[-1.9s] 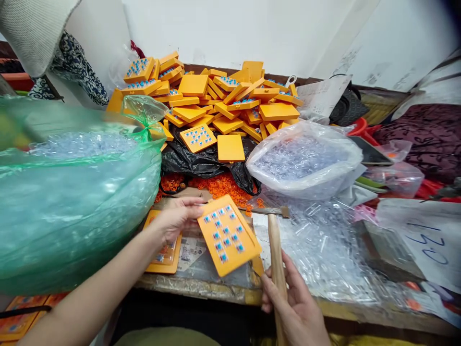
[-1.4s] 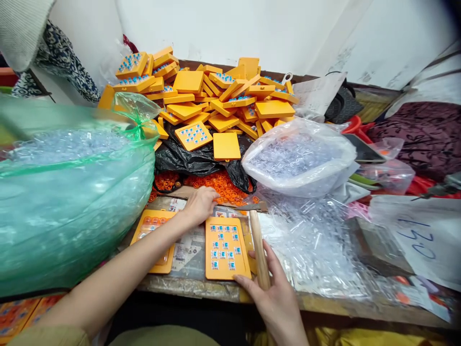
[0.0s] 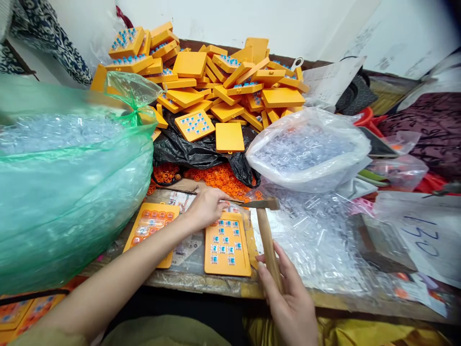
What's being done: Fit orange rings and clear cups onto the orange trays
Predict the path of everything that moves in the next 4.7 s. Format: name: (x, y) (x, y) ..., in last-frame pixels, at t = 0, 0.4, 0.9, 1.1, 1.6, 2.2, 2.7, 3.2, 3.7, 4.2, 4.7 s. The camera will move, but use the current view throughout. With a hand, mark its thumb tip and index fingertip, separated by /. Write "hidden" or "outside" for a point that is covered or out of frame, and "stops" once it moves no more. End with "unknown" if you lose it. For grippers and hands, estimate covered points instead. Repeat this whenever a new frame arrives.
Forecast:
wooden-handled hammer: (269, 254) (273, 253) (267, 254) (265, 257) (267, 257) (262, 259) (270, 256) (255, 259) (255, 257) (255, 256) (269, 252)
left hand: (226, 206)/(231, 205) (233, 210)/(239, 212) (224, 219)/(229, 222) (225, 223)/(228, 223) (220, 224)/(229, 200) (220, 218)/(225, 196) (228, 217)/(231, 214) (219, 224)/(227, 204) (219, 224)/(227, 200) (218, 225)/(226, 199) (215, 192)/(220, 193)
right hand: (263, 265)/(270, 244) (265, 264)/(275, 244) (261, 266)/(266, 245) (261, 273)/(265, 248) (267, 280)/(271, 255) (261, 274)/(259, 249) (264, 272)/(269, 249) (262, 280)/(256, 250) (261, 280)/(257, 251) (259, 279)/(254, 251) (260, 261)/(269, 240)

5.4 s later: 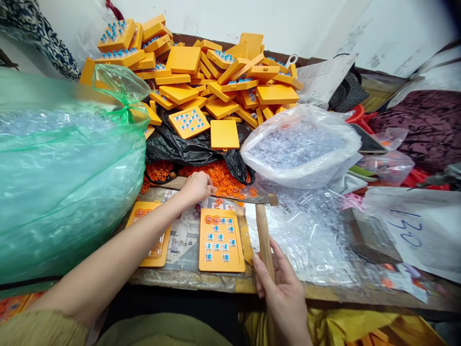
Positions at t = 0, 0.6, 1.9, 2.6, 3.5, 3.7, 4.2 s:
wooden-handled hammer: (265, 250) (275, 264) (268, 257) (270, 258) (266, 256) (264, 256) (263, 253)
left hand: (212, 189)/(213, 191) (220, 210)/(225, 199) (223, 205)/(225, 204) (225, 210)/(231, 200) (222, 200)/(224, 196) (230, 214)/(236, 209) (229, 222)/(239, 203)
right hand: (255, 257)/(265, 237) (262, 264)/(265, 249) (259, 256)/(269, 235) (260, 261)/(268, 238) (263, 266)/(261, 241) (261, 266)/(259, 242) (267, 269)/(262, 241)

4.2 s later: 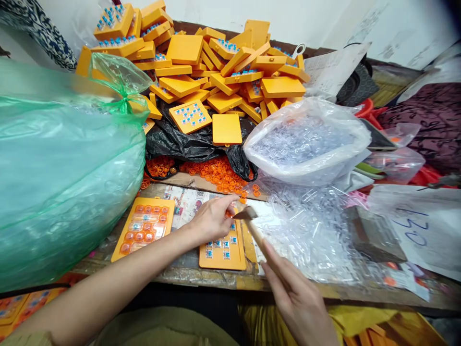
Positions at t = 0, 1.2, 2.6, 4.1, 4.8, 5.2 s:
wooden-handled hammer: (265, 251) (272, 250) (278, 252) (255, 269) (275, 252) (273, 253)
left hand: (230, 219)/(241, 200) (207, 192)/(212, 198) (219, 178)/(217, 173) (218, 237)/(227, 219) (201, 181)/(203, 183) (198, 186)/(202, 191)
right hand: (269, 266)/(264, 239) (262, 253)/(276, 232) (268, 257)/(280, 237) (261, 290)/(256, 260) (265, 255)/(276, 234) (263, 256)/(274, 234)

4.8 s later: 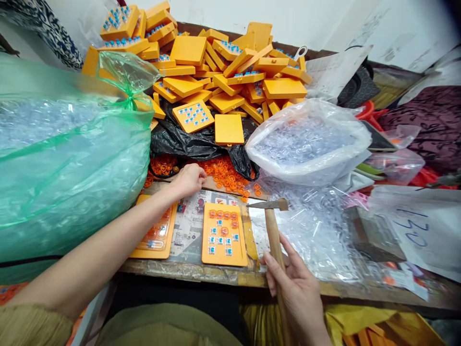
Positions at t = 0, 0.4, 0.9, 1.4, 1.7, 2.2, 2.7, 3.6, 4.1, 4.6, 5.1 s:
wooden-handled hammer: (275, 250) (273, 251) (260, 268) (248, 271) (270, 254) (272, 250) (268, 265) (272, 265) (274, 248) stops
left hand: (203, 180)/(204, 182) (200, 185)/(204, 189) (215, 242)/(226, 225) (210, 244)/(219, 224) (196, 188)/(200, 188) (195, 178)/(197, 178) (222, 236)/(229, 216) (225, 232)/(222, 210) (219, 186)/(223, 188) (233, 202)/(234, 203) (225, 201)/(228, 201)
right hand: (266, 253)/(277, 232) (264, 253)/(275, 233) (256, 283)/(257, 254) (257, 297)/(249, 264) (261, 258)/(268, 236) (262, 246)/(272, 227) (262, 278)/(266, 254) (264, 273)/(269, 249) (263, 248)/(276, 230) stops

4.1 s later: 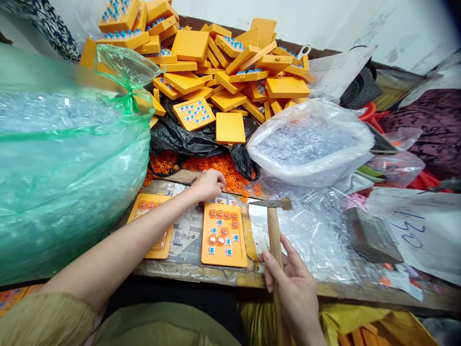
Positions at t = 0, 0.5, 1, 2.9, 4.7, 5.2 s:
wooden-handled hammer: (275, 250) (276, 252) (276, 252) (278, 254) (280, 261) (289, 259)
left hand: (220, 186)/(224, 188) (234, 202)/(235, 203) (226, 201)/(229, 201) (237, 190)/(237, 188) unknown
right hand: (265, 250)/(277, 231) (264, 250)/(279, 232) (263, 251)/(278, 232) (267, 251)/(281, 233) (268, 273)/(281, 251) (271, 264)/(289, 244)

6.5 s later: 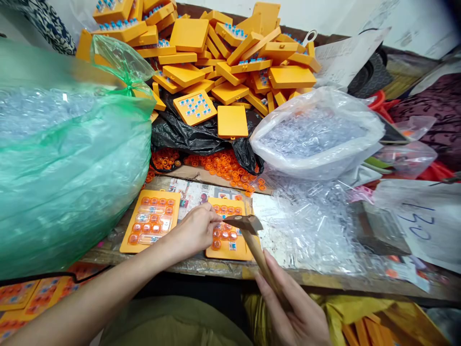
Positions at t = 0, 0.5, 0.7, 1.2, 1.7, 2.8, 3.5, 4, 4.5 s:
orange tray with blue switches: (228, 230) (228, 229) (227, 226) (224, 224) (224, 216) (228, 289) (218, 275) (218, 270) (220, 261)
wooden-handled hammer: (264, 267) (264, 251) (259, 249) (260, 252) (258, 249) (227, 216) stops
orange ring cap: (216, 208) (216, 208) (215, 206) (214, 202) (218, 194) (213, 249) (207, 248) (205, 249) (202, 227)
orange ring cap: (224, 209) (224, 209) (222, 207) (222, 204) (225, 196) (224, 251) (219, 250) (217, 249) (212, 228)
orange ring cap: (230, 210) (231, 210) (230, 208) (229, 205) (232, 198) (235, 254) (230, 249) (227, 249) (222, 228)
orange ring cap: (238, 211) (238, 211) (238, 208) (236, 206) (239, 200) (247, 256) (242, 252) (238, 249) (233, 228)
small clear plastic cup: (211, 218) (217, 233) (216, 230) hidden hidden hidden hidden hidden hidden
long clear plastic cap: hidden hidden hidden hidden hidden hidden (219, 261) (217, 261) (213, 239)
left hand: (215, 222)/(223, 231) (217, 219)/(211, 201) (221, 215)/(209, 202) (221, 210)/(217, 213) (222, 210)/(200, 192) (223, 291)/(230, 253) (213, 258)/(215, 236) (217, 255)/(214, 234) (210, 244)/(209, 229)
right hand: (261, 278)/(260, 251) (253, 244)/(256, 224) (248, 237)/(250, 218) (246, 237)/(250, 217) (245, 233)/(250, 216) (280, 250)/(281, 243) (229, 265)/(221, 262) (229, 254)/(248, 229) (287, 231)/(281, 221)

